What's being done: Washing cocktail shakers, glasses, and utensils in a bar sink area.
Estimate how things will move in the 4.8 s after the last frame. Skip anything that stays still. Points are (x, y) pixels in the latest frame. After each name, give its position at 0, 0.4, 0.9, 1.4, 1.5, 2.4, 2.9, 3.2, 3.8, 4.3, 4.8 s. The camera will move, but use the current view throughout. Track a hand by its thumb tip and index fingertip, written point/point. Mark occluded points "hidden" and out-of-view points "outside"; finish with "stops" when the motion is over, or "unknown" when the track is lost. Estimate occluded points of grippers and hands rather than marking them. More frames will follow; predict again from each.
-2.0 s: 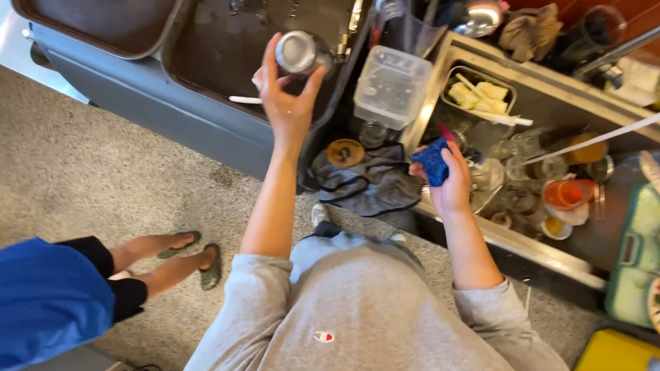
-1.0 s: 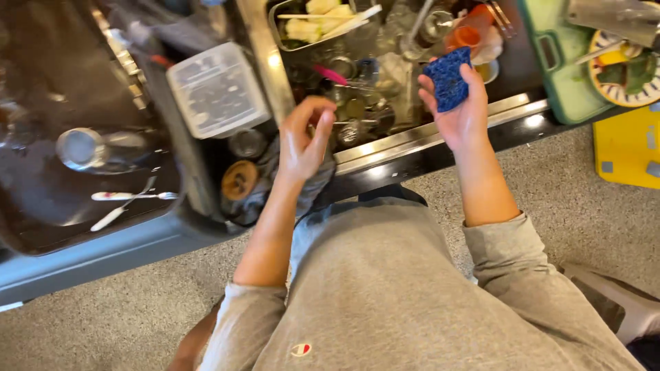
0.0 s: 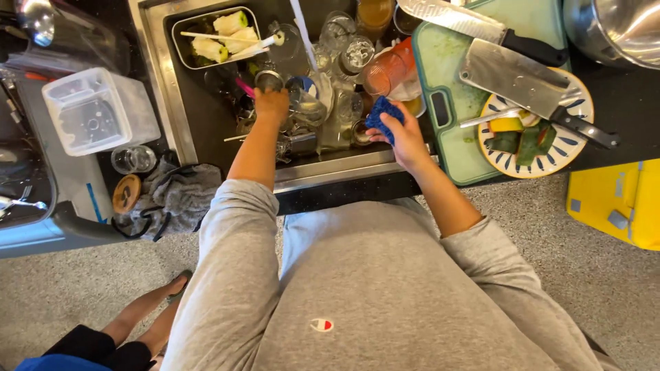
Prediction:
blue sponge: (384, 118) (383, 118) (385, 117) (387, 115) (386, 114) (384, 115) (340, 104) (336, 104) (344, 97) (351, 90) (352, 99)
left hand: (282, 101)/(282, 96) (279, 103)/(279, 102) (277, 105)/(280, 106) (285, 130)/(278, 113) (277, 127)/(274, 116) (255, 119)/(251, 120) (328, 129)/(337, 138) (329, 121)/(327, 143) (334, 138)/(329, 137) (318, 121)/(323, 126) (320, 130)/(322, 132)
right hand: (384, 114)/(381, 106) (384, 113)/(381, 104) (386, 112)/(383, 103) (388, 109)/(384, 101) (389, 109)/(384, 101) (388, 110)/(382, 102) (363, 103)/(332, 90) (347, 101)/(331, 95) (358, 73)/(356, 98) (389, 89)/(354, 71) (360, 84)/(356, 82)

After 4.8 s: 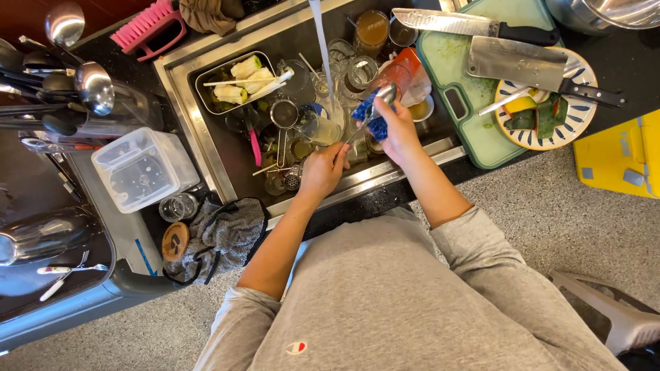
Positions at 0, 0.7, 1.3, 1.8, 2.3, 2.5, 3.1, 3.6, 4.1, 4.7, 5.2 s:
blue sponge: (372, 115) (393, 117) (360, 114) (378, 111) (363, 117) (378, 109) (372, 110) (373, 111) (340, 128) (351, 125) (358, 102)
large steel spoon: (369, 115) (390, 115) (370, 116) (356, 124) (358, 122) (358, 127) (351, 129) (347, 127) (350, 137) (364, 145) (353, 135)
left hand: (348, 149)/(349, 150) (346, 143)/(355, 154) (340, 146)/(343, 155) (333, 156)/(339, 162) (338, 154)/(342, 167) (341, 153)/(344, 162) (340, 160)/(343, 173) (334, 146)/(343, 161) (337, 148)/(346, 168) (348, 150)/(343, 178) (345, 145)/(344, 166)
right hand: (378, 100)/(373, 99) (405, 93)/(398, 104) (363, 115)/(358, 110) (375, 101)/(373, 113) (360, 106)/(362, 107) (372, 95)/(378, 97) (369, 99)/(370, 103) (386, 102)/(357, 105) (359, 129)/(345, 124) (353, 119)/(342, 121) (362, 99)/(361, 113)

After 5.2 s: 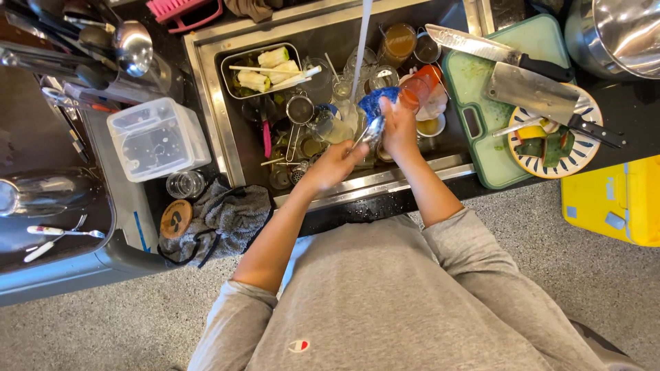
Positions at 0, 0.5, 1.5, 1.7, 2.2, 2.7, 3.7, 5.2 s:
blue sponge: (377, 103) (365, 109) (389, 123) (393, 120) (394, 119) (395, 119) (393, 118) (389, 123)
large steel spoon: (369, 134) (367, 133) (355, 81) (357, 94) (347, 99) (338, 93) (355, 88) (339, 62)
left hand: (360, 143)/(355, 164) (363, 153)/(358, 156) (348, 69)/(371, 77) (350, 76)/(355, 105) (345, 70)/(356, 69) (339, 76)/(346, 87) (335, 57)/(374, 73) (359, 52)/(358, 63)
right hand: (382, 101)/(378, 115) (376, 107)/(370, 111) (398, 115)/(392, 116) (401, 112)/(393, 114) (402, 111)/(396, 113) (402, 111)/(396, 114) (401, 110)/(396, 115) (397, 114)/(393, 116)

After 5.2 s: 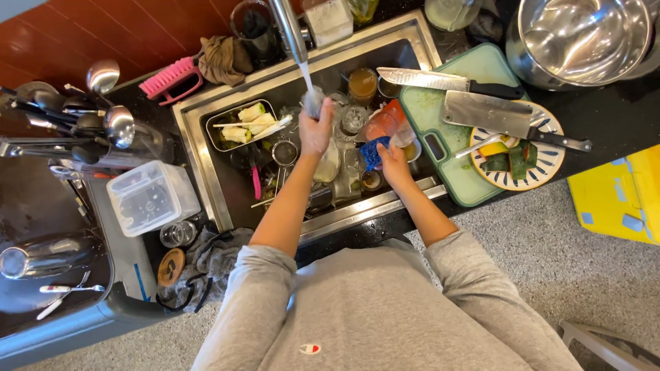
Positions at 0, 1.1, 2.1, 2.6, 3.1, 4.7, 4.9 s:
blue sponge: (373, 153) (367, 163) (275, 190) (216, 232) (189, 246) (209, 236) (209, 235)
large steel spoon: (312, 106) (306, 129) (172, 233) (133, 262) (107, 261) stops
small ornate steel spoon: hidden hidden (95, 239) (73, 250) (54, 280) (79, 254) (79, 254)
left hand: (328, 96)/(331, 105) (323, 122)/(321, 132) (172, 244)/(160, 238) (131, 284)/(137, 262) (119, 267)/(99, 262) unknown
right hand: (379, 143)/(377, 146) (371, 154)/(367, 156) (275, 183)/(275, 182) (210, 231)/(214, 226) (182, 242)/(185, 237) (204, 234)/(207, 231) (203, 233)/(206, 231)

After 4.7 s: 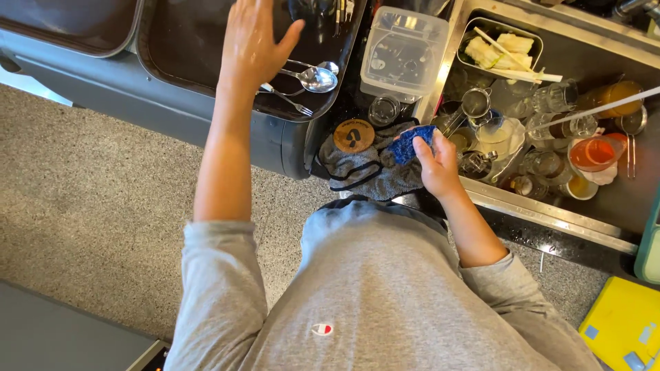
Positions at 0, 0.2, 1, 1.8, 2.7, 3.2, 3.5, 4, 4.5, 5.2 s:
blue sponge: (410, 144) (412, 143) (516, 160) (578, 206) (567, 203) (560, 201) (558, 198) (558, 199) (553, 202) (554, 184)
large steel spoon: (297, 74) (296, 76) (468, 97) (507, 150) (551, 147) (547, 130) (548, 126) (576, 93) (550, 102) (586, 126)
right hand: (415, 140)/(407, 137) (416, 138)/(407, 136) (530, 157)/(524, 153) (593, 203)/(583, 197) (581, 201)/(569, 195) (575, 199)/(564, 193) (572, 197)/(559, 193) (571, 197)/(562, 192) (568, 198)/(558, 192) (565, 179)/(560, 175)

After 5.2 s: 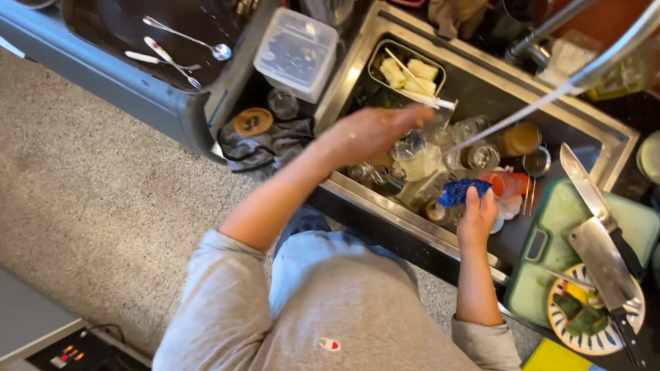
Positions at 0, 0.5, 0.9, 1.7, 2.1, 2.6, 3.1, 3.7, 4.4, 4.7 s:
blue sponge: (463, 192) (362, 133) (330, 131) (413, 164) (472, 190) (474, 210) (470, 210) (472, 207) (459, 181) (391, 139)
large steel spoon: (425, 120) (153, 22) (189, 43) stops
small ornate steel spoon: (188, 37) (188, 37) (240, 42) outside (430, 108) (474, 155) (490, 143) (472, 147) (335, 75) (236, 23)
left hand: (399, 130)/(430, 110) (224, 39)/(239, 40) (256, 56)/(263, 38) outside (430, 101)/(438, 101) (482, 125)/(487, 129) (499, 100)/(511, 126) (480, 130)/(492, 125) (381, 121)/(401, 113) (256, 53)/(271, 35)
right hand: (471, 188)/(470, 184) (366, 128)/(363, 125) (332, 125)/(330, 123) (417, 160)/(415, 157) (477, 191)/(477, 190) (483, 209)/(479, 205) (480, 209)/(475, 206) (482, 206)/(477, 203) (466, 178)/(462, 176) (396, 135)/(391, 132)

